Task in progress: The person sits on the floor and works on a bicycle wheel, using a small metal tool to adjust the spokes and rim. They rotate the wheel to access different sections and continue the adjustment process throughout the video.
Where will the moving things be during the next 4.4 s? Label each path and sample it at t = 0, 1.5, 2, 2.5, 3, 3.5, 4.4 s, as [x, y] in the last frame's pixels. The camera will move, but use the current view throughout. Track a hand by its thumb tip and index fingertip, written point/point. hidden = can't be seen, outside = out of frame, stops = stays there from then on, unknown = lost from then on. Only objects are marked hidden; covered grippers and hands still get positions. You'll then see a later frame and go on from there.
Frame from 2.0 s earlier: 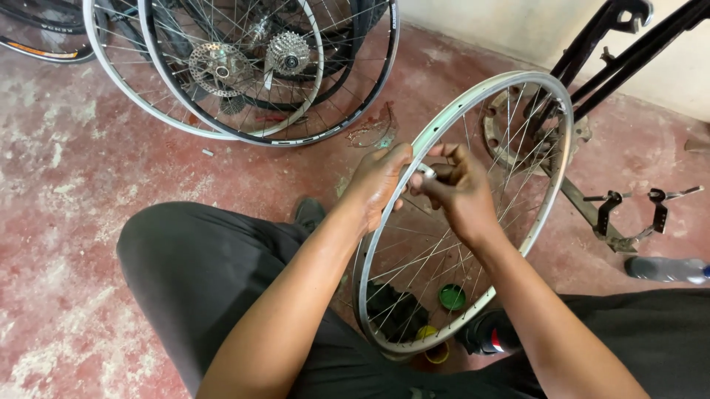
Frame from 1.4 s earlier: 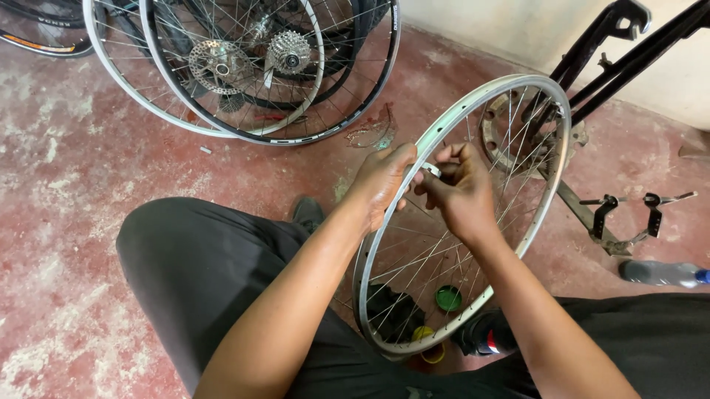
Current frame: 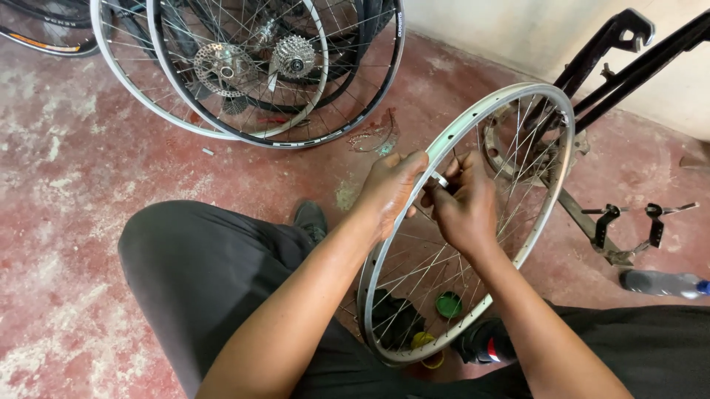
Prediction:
right hand: [429, 181]/[447, 171] [423, 192]/[441, 182] [428, 192]/[433, 180] [430, 190]/[441, 176] [448, 165]/[428, 184] [444, 174]/[427, 165] [430, 189]/[433, 175]

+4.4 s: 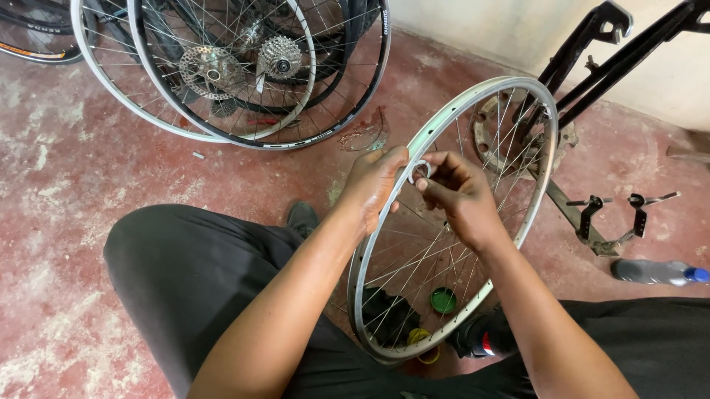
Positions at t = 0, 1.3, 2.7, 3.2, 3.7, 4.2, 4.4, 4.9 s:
silver spoked bicycle wheel: [453, 218] [450, 222] [447, 223] [447, 223] [442, 222] [435, 211] [431, 191] [405, 199]
left hand: [412, 157]/[405, 164] [408, 160]/[403, 164] [404, 159]/[401, 165] [406, 152]/[399, 164] [403, 145]/[405, 165] [422, 152]/[423, 167] [428, 148]/[427, 161] [410, 156]/[422, 169]
right hand: [420, 184]/[422, 170] [408, 188]/[427, 182] [405, 191]/[416, 179] [457, 162]/[456, 152] [417, 175]/[418, 171] [428, 176]/[434, 174] [435, 171]/[442, 169] [452, 220]/[449, 219]

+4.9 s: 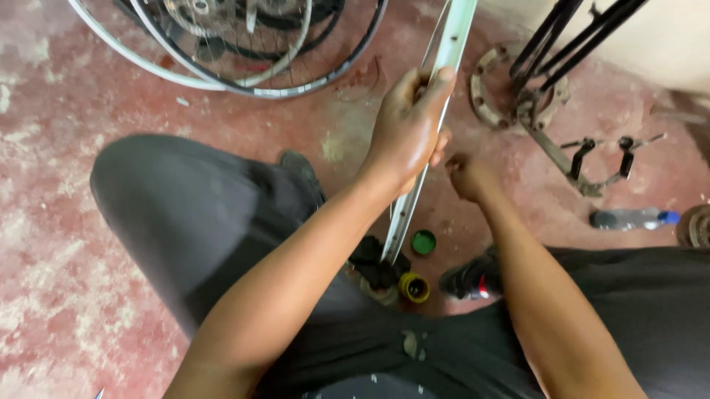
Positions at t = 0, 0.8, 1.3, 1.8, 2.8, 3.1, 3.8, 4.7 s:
silver spoked bicycle wheel: [433, 122] [421, 94] [427, 102] [422, 126] [499, 68] [478, 89] [457, 91] [353, 45]
round green plastic lid: [423, 242] [432, 282] [439, 290] stops
left hand: [445, 68]/[451, 90] [439, 56]/[455, 82] [469, 77]/[455, 85] [459, 74]/[391, 44] [480, 179]/[494, 153] [453, 88]/[441, 63] outside outside
right hand: [455, 168]/[451, 167] [424, 260]/[427, 256] [452, 141]/[446, 146] [515, 114]/[501, 124] [537, 36]/[534, 44] [501, 96]/[501, 91] [529, 98]/[558, 100] [578, 89]/[592, 96]

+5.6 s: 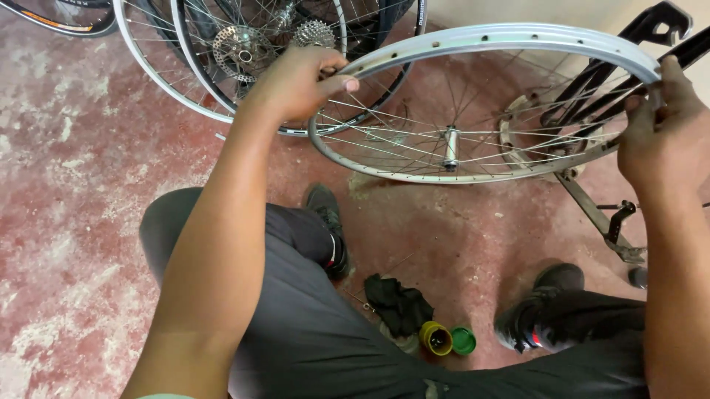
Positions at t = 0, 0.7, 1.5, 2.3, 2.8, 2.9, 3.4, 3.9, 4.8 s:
silver spoked bicycle wheel: [477, 109] [485, 110] [480, 143] [481, 145] [473, 143] [471, 142] [467, 144] [463, 135] [470, 141]
left hand: [362, 84]/[351, 79] [500, 81]/[523, 26] [493, 187]/[488, 144] [495, 171]/[493, 124] [499, 155]/[486, 103] [501, 156]/[487, 102] [501, 151]/[479, 103] [489, 122]/[484, 122] [470, 113]/[478, 123]
right hand: [645, 100]/[676, 65] [432, 188]/[433, 166] [504, 113]/[489, 135] [512, 102]/[514, 106] [491, 126]/[495, 120] [488, 129]/[493, 121] [485, 127]/[490, 129] [508, 145]/[518, 110] [524, 160]/[533, 106]

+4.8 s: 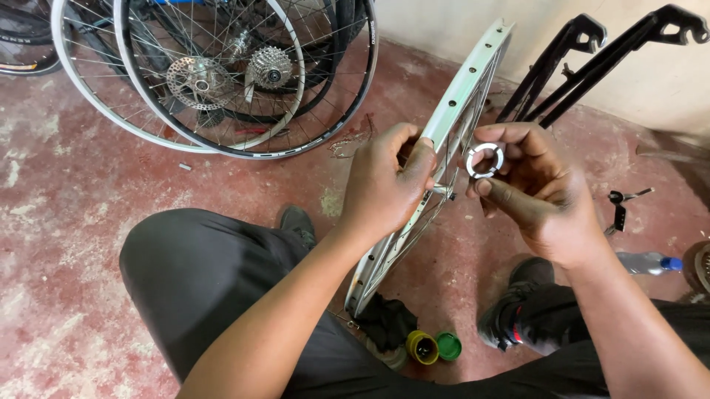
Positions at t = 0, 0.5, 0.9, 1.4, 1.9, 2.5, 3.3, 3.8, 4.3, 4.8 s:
ring-shaped metal spoke wrench: [485, 161] [463, 159] [430, 157] [438, 152] hidden hidden hidden [433, 138] [430, 140] [426, 138]
left hand: [425, 149]/[435, 157] [416, 135]/[426, 140] [415, 139]/[423, 155] [431, 139]/[422, 127] [431, 136]/[425, 129] [443, 132]/[436, 125] [451, 130]/[444, 126] [452, 125]/[444, 122] [452, 127]/[444, 124] [446, 127]/[438, 125]
right hand: [482, 188]/[483, 137] [457, 177]/[458, 134] [427, 165]/[417, 145] [445, 152]/[416, 147] [432, 158]/[419, 129] [445, 157]/[430, 138] [442, 155]/[448, 136] [444, 150]/[457, 145] [442, 148]/[461, 140] [436, 153]/[451, 138]

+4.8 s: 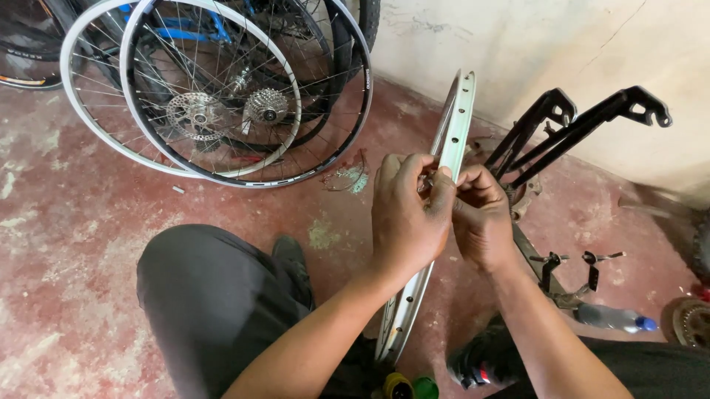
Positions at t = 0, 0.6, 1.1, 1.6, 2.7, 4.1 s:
left hand: [447, 175]/[439, 170] [433, 174]/[430, 176] [474, 221]/[443, 188] [465, 206]/[437, 180] [459, 200]/[425, 174] [462, 205]/[431, 184]
right hand: [436, 196]/[451, 183] [414, 202]/[428, 202] [435, 200]/[440, 187] [440, 204]/[442, 186] [438, 205]/[443, 194] [439, 202]/[436, 182]

